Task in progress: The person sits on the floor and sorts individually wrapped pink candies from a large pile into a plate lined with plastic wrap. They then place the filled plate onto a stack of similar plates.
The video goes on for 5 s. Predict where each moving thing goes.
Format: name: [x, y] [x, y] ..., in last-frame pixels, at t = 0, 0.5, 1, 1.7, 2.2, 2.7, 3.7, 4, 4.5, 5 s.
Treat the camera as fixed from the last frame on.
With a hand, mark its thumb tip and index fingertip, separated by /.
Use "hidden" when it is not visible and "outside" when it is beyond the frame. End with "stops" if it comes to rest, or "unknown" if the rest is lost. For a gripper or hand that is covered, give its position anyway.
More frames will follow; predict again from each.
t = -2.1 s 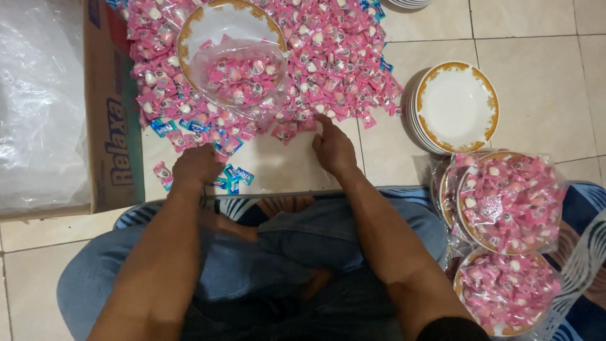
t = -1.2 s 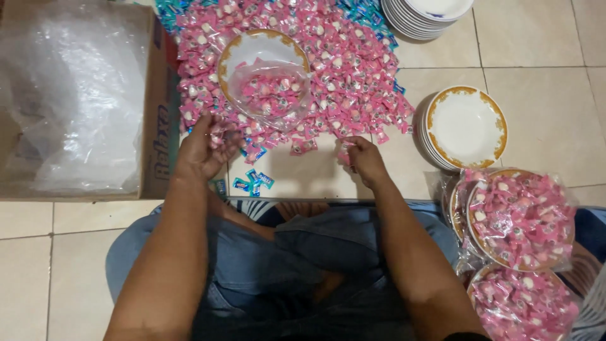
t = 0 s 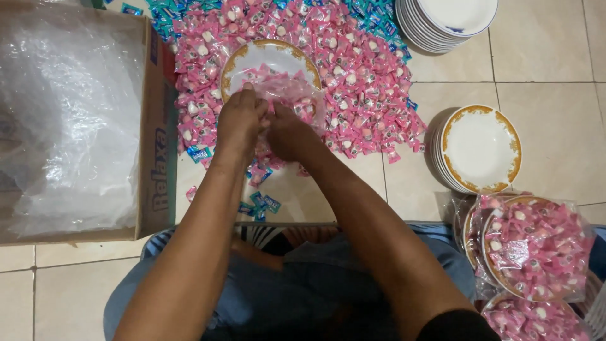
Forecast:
left hand: [250, 85]/[261, 94] [252, 94]/[252, 90] [262, 182]/[253, 169] [263, 177]/[262, 176] [314, 214]/[316, 202] [289, 194]/[290, 184] [299, 179]/[299, 163] [281, 118]/[285, 121] [269, 108]/[276, 106] [231, 164]/[228, 171]
right hand: [274, 131]/[273, 129] [286, 145]/[269, 139] [366, 166]/[366, 142] [383, 166]/[376, 157] [390, 166]/[390, 161] [355, 185]/[358, 178] [357, 181]/[361, 174] [313, 146]/[317, 135] [337, 115]/[321, 108] [391, 165]/[396, 151]

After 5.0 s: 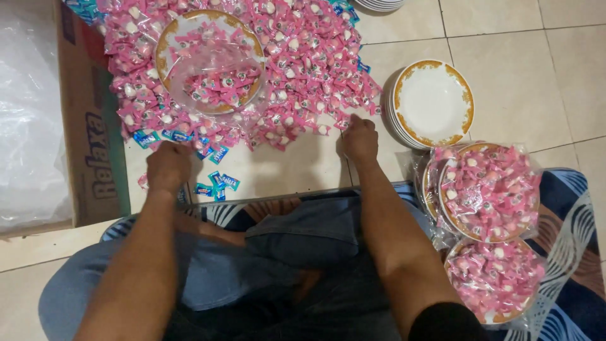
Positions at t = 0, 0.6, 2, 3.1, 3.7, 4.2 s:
left hand: [181, 147]/[181, 156] [201, 153]/[198, 140] [124, 138]/[129, 139] [210, 111]/[208, 99] [171, 71]/[195, 82] [176, 176]/[173, 169]
right hand: [348, 131]/[352, 117] [330, 134]/[328, 135] [309, 143]/[312, 133] [260, 114]/[265, 115] [278, 64]/[259, 70] [335, 130]/[328, 127]

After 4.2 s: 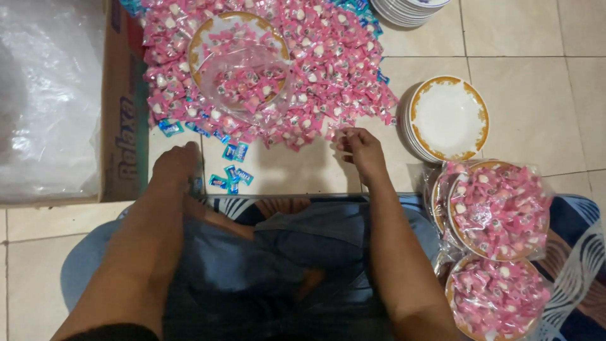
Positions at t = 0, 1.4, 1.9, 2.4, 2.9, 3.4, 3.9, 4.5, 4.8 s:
left hand: [193, 164]/[191, 157] [285, 146]/[277, 148] [277, 155]/[275, 155] [255, 157]/[261, 159] [230, 75]/[233, 89] [233, 78]/[195, 35] [209, 69]/[213, 68] [220, 93]/[201, 69] [208, 135]/[220, 143]
right hand: [351, 134]/[344, 130] [312, 150]/[315, 146] [321, 153]/[316, 145] [300, 162]/[302, 148] [273, 110]/[274, 110] [255, 89]/[253, 68] [235, 85]/[235, 81] [281, 117]/[267, 115] [367, 99]/[376, 79]

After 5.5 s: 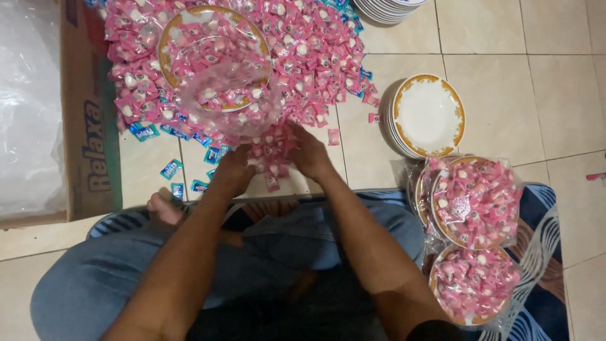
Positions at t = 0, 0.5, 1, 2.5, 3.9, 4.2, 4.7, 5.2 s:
left hand: [257, 164]/[251, 146] [255, 187]/[258, 176] [235, 167]/[237, 161] [241, 170]/[244, 163] [213, 86]/[189, 69] [217, 91]/[223, 83] [266, 183]/[263, 175] [231, 170]/[234, 158]
right hand: [292, 152]/[288, 120] [315, 158]/[313, 152] [303, 162]/[307, 157] [355, 127]/[347, 132] [283, 78]/[269, 72] [328, 127]/[326, 130] [313, 161]/[312, 156] [297, 169]/[293, 157]

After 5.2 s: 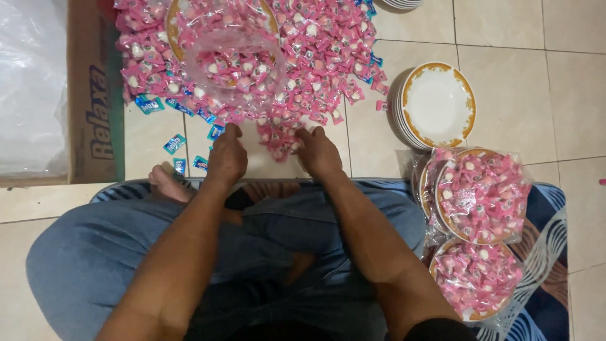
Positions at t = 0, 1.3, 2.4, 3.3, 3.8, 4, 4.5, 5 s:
left hand: [234, 147]/[237, 136] [246, 147]/[255, 135] [233, 78]/[230, 69] [210, 73]/[197, 66] [199, 35]/[197, 40] [203, 48]/[204, 48] [211, 57]/[199, 56] [238, 133]/[237, 132]
right hand: [301, 149]/[297, 137] [307, 137]/[314, 133] [264, 90]/[264, 83] [276, 91]/[280, 87] [255, 55]/[260, 60] [223, 74]/[231, 64] [253, 65]/[237, 65] [280, 142]/[280, 135]

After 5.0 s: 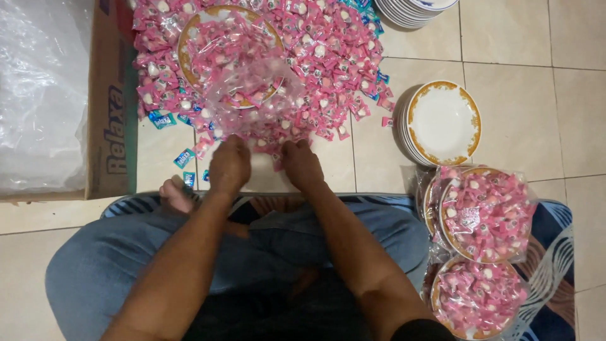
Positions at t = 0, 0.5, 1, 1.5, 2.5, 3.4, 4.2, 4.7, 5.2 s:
gold-rimmed plate in a clear plastic bag with pink candies: [232, 59] [232, 59] [232, 59] [232, 59] [232, 59] [232, 59] [250, 60] [264, 143] [308, 213]
left hand: [245, 151]/[244, 150] [271, 175]/[272, 167] [206, 151]/[199, 144] [227, 156]/[228, 149] [258, 160]/[259, 152] [226, 62]/[238, 82] [210, 61]/[199, 46] [245, 64]/[243, 77] [336, 200]/[313, 224]
right hand: [286, 159]/[285, 153] [319, 145]/[324, 139] [326, 144]/[333, 139] [325, 141]/[328, 139] [304, 155]/[307, 159] [287, 66]/[275, 62] [295, 38]/[298, 32] outside [313, 239]/[332, 170]

